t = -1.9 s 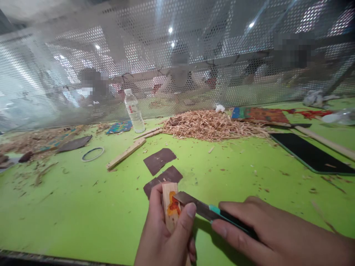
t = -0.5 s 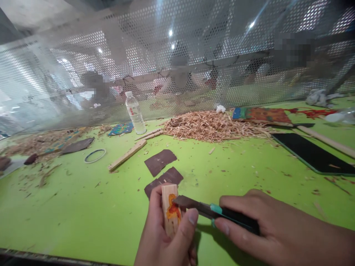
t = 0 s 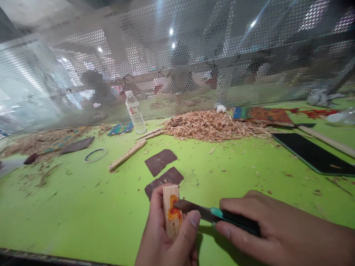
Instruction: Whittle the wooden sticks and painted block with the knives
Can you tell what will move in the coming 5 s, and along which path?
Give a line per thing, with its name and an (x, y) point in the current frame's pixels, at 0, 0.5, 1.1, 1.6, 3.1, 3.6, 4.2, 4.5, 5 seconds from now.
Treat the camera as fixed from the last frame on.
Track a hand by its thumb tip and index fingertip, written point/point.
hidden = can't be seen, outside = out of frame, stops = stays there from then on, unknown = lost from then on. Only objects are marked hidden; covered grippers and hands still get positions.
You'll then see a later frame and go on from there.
wooden block with orange-red paint: hidden (174, 224) (174, 224) (175, 224) (186, 247) (185, 251) (179, 225) (181, 225) (178, 248)
black and teal utility knife: (219, 215) (220, 213) (220, 212) (221, 220) (246, 220) (229, 183) (221, 187) (220, 191) (229, 207)
right hand: (214, 225)/(230, 236) (212, 224)/(229, 237) (212, 221)/(230, 236) (214, 229)/(227, 242) (230, 228)/(244, 240) (227, 174)/(209, 183) (217, 193)/(208, 193) (221, 204)/(204, 192) (229, 218)/(213, 207)

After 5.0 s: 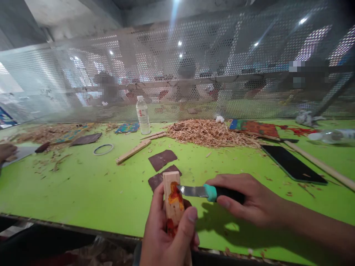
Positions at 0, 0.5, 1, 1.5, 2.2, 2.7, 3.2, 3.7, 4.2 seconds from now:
wooden block with orange-red paint: (176, 216) (183, 243) (184, 248) (183, 244) (180, 241) (178, 239) (179, 240) (188, 241) (195, 246)
black and teal utility knife: (216, 193) (217, 216) (216, 219) (214, 216) (210, 212) (207, 218) (207, 207) (213, 174) (217, 193)
left hand: (198, 201)/(173, 184) (210, 233)/(174, 196) (207, 227)/(194, 213) (204, 221)/(193, 217) (197, 215)/(189, 225) (191, 211)/(187, 221) (191, 210)/(188, 228) (200, 218)/(199, 222) (211, 226)/(198, 208)
right hand: (215, 200)/(205, 193) (220, 228)/(213, 221) (217, 234)/(216, 223) (214, 227)/(209, 214) (209, 228)/(210, 207) (202, 232)/(208, 220) (210, 199)/(216, 196) (207, 178)/(212, 179) (210, 201)/(215, 197)

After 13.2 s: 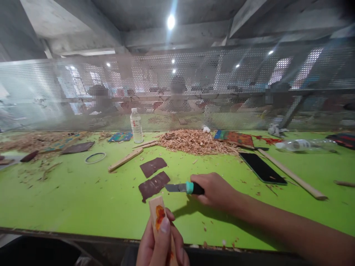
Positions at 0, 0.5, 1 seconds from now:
right hand: (195, 193)/(196, 191) (201, 199)/(200, 196) (198, 196)/(201, 195)

